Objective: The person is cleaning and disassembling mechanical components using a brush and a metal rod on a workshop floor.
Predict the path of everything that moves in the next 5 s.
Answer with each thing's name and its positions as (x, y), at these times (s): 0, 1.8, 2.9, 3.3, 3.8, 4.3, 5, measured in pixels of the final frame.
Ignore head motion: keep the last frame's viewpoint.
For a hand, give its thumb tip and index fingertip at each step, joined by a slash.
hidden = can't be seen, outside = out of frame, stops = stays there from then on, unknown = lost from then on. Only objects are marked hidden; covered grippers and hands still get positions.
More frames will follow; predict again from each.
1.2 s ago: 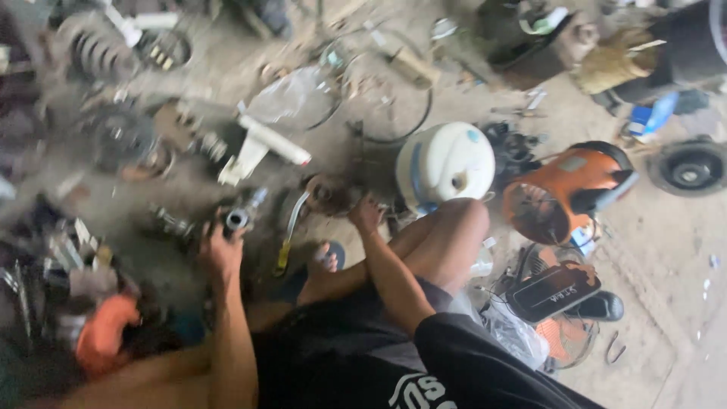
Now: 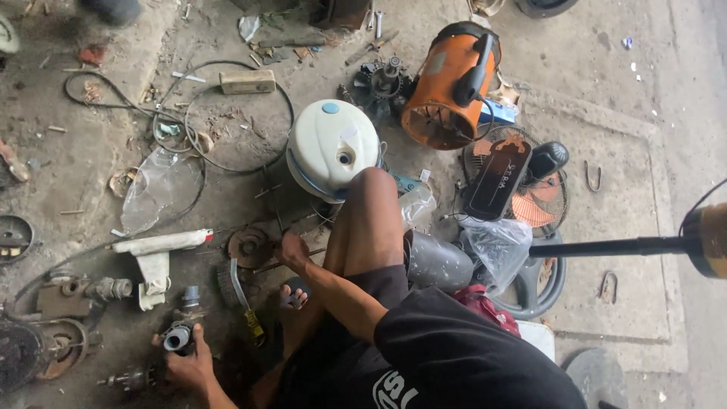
metal pump assembly with pipe fittings: (176, 344) (168, 338) (175, 361) (174, 373) (158, 378) (143, 387) (142, 391)
dark T-handle socket wrench: hidden hidden hidden outside (14, 121) outside outside
left hand: (197, 328)/(155, 337) (197, 360)/(178, 370) (195, 351)/(180, 361) (192, 359)/(182, 379) (178, 365)/(137, 378) (152, 381)/(128, 385) (150, 375)/(134, 379)
right hand: (279, 248)/(287, 246) (228, 359)/(224, 356) (153, 85)/(151, 34) (39, 21)/outside outside/(17, 130) outside/(13, 407) outside

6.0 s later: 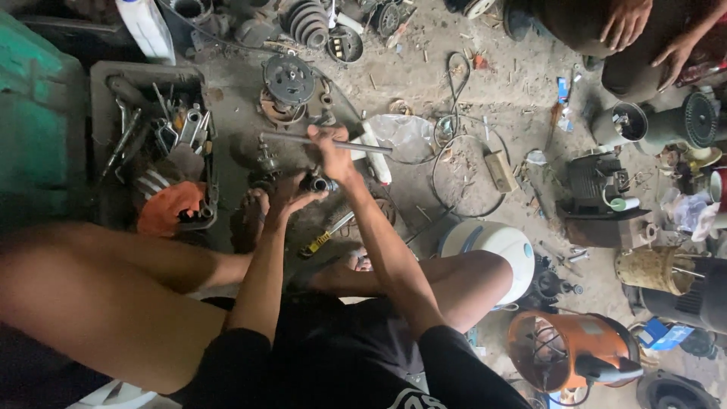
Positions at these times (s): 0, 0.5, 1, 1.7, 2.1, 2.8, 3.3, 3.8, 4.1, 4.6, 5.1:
metal pump assembly with pipe fittings: (315, 185) (308, 188) (310, 192) (308, 190) (320, 197) (307, 198) (302, 196) (311, 194) (321, 194) (322, 197) (312, 195)
dark T-handle socket wrench: (325, 152) (351, 152) (341, 166) (353, 164) (434, 181) (545, 209) (563, 219) (552, 218) (549, 219) (546, 222) (561, 217)
left hand: (325, 193)/(310, 178) (326, 197)/(306, 173) (326, 200)/(307, 173) (325, 198)/(307, 174) (328, 208)/(321, 182) (310, 206)/(310, 184) (304, 204)/(305, 181) (317, 205)/(314, 179) (326, 206)/(324, 179) (332, 209)/(326, 180) (319, 207)/(314, 179)
right hand: (309, 132)/(316, 154) (366, 123)/(351, 145) (336, 147)/(335, 168) (351, 152)/(346, 150) (451, 173)/(436, 175) (531, 207)/(526, 206) (548, 223)/(545, 223) (546, 221)/(542, 219) (542, 222)/(537, 220) (546, 219)/(546, 220) (562, 215)/(565, 217)

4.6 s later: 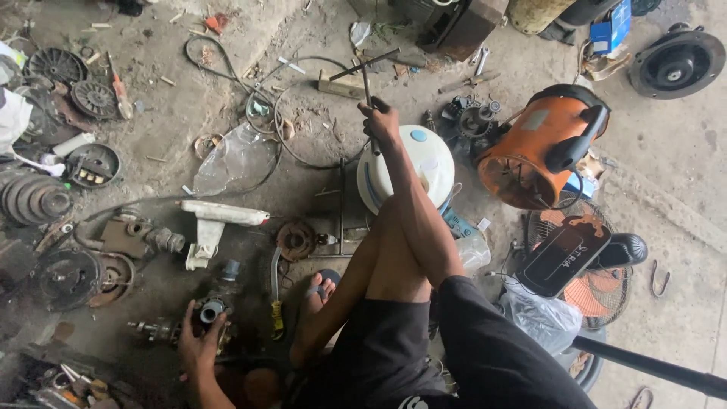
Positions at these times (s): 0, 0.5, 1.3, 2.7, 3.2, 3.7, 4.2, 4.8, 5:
metal pump assembly with pipe fittings: (207, 319) (207, 318) (213, 315) (213, 312) (215, 314) (217, 313) (198, 299) stops
dark T-handle socket wrench: (369, 102) (368, 90) (424, 0) outside outside (315, 9) (282, 26) stops
long T-handle wrench with thick socket: hidden hidden hidden outside outside (356, 71) (215, 244) (155, 312) (130, 339)
left hand: (223, 316)/(195, 302) (222, 318)/(192, 306) (226, 318)/(203, 302) (226, 314)/(199, 300) (227, 314)/(202, 301) (228, 313)/(202, 300) (215, 298)/(183, 291) (220, 300)/(196, 296) (217, 304)/(195, 300)
right hand: (363, 104)/(370, 97) (364, 92)/(374, 82) outside outside outside (365, 11)/outside (185, 223)/(192, 230) (105, 300)/(127, 315) (78, 320)/(97, 345)

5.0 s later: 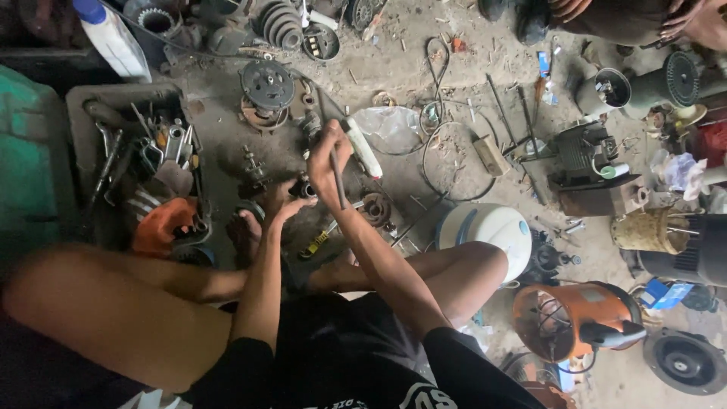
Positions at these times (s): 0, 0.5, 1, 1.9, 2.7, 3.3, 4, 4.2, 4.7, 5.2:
long T-handle wrench with thick socket: (332, 165) (300, 179) (295, 138) (351, 145) (333, 175) (319, 174) (314, 177) (318, 177) (323, 179) (466, 207)
left hand: (314, 202)/(301, 184) (304, 191)/(296, 181) (315, 196)/(301, 180) (302, 204)/(296, 172) (306, 204)/(293, 168) (313, 201)/(295, 165) (310, 202)/(296, 173) (311, 199)/(295, 168) (317, 203)/(301, 172) (372, 202)/(372, 162)
right hand: (335, 125)/(315, 147) (282, 142)/(279, 154) (281, 110)/(293, 126) (353, 131)/(354, 121) (352, 142)/(344, 168) (317, 155)/(314, 185) (303, 163)/(312, 187) (312, 159)/(318, 185) (326, 167)/(324, 174) (568, 212)/(550, 227)

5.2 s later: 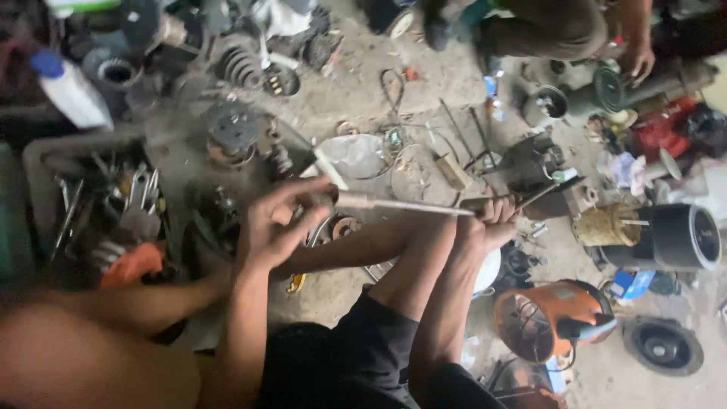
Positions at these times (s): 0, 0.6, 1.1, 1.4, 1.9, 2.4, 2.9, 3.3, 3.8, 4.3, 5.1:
long T-handle wrench with thick socket: (426, 208) (519, 249) (523, 239) (511, 225) (524, 226) (533, 239) (538, 238) (541, 238) (538, 239) (537, 233) (488, 210)
left hand: (331, 214)/(326, 176) (411, 242)/(415, 212) (423, 243)/(430, 211) (427, 224)/(429, 206) (441, 228)/(439, 196) (451, 251)/(459, 214) (456, 257)/(460, 219) (454, 258)/(459, 223) (457, 256)/(460, 225) (440, 224)/(441, 216) (447, 241)/(445, 234)
right hand: (523, 199)/(509, 216) (611, 264)/(621, 251) (583, 245)/(595, 228) (576, 229)/(579, 220) (603, 242)/(598, 234) (610, 246)/(610, 228) (611, 242)/(613, 225) (613, 239)/(616, 222) (608, 241)/(610, 222) (605, 238)/(611, 225) (474, 212)/(472, 204)

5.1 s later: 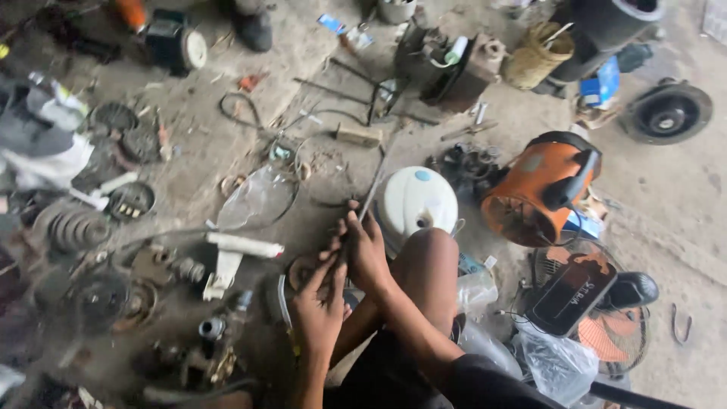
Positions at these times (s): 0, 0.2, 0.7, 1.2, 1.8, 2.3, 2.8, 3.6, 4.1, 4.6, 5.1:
metal pump assembly with pipe fittings: (211, 344) (211, 344) (211, 344) (220, 331) (212, 334) hidden hidden (223, 332) (224, 325) (186, 340) (173, 349)
long T-handle wrench with thick socket: (366, 204) (398, 162) (393, 130) (383, 137) (387, 132) (387, 140) (381, 132) hidden hidden hidden hidden
slim steel T-handle socket wrench: hidden hidden hidden hidden (382, 70) (382, 70) (382, 70) (330, 65) (323, 123) (200, 337) (162, 327)
left hand: (341, 275)/(339, 264) (350, 268)/(347, 250) (301, 289)/(300, 277) (233, 354)/(229, 358) (215, 360)/(215, 374) unknown
right hand: (355, 215)/(352, 204) (389, 173)/(382, 170) (389, 146)/(385, 154) (382, 143)/(378, 150) (387, 138)/(381, 143) (386, 144)/(380, 152) (373, 137)/(371, 147) (340, 85)/(329, 74) (366, 162)/(362, 163) (215, 308)/(225, 298) (139, 315)/(136, 310)

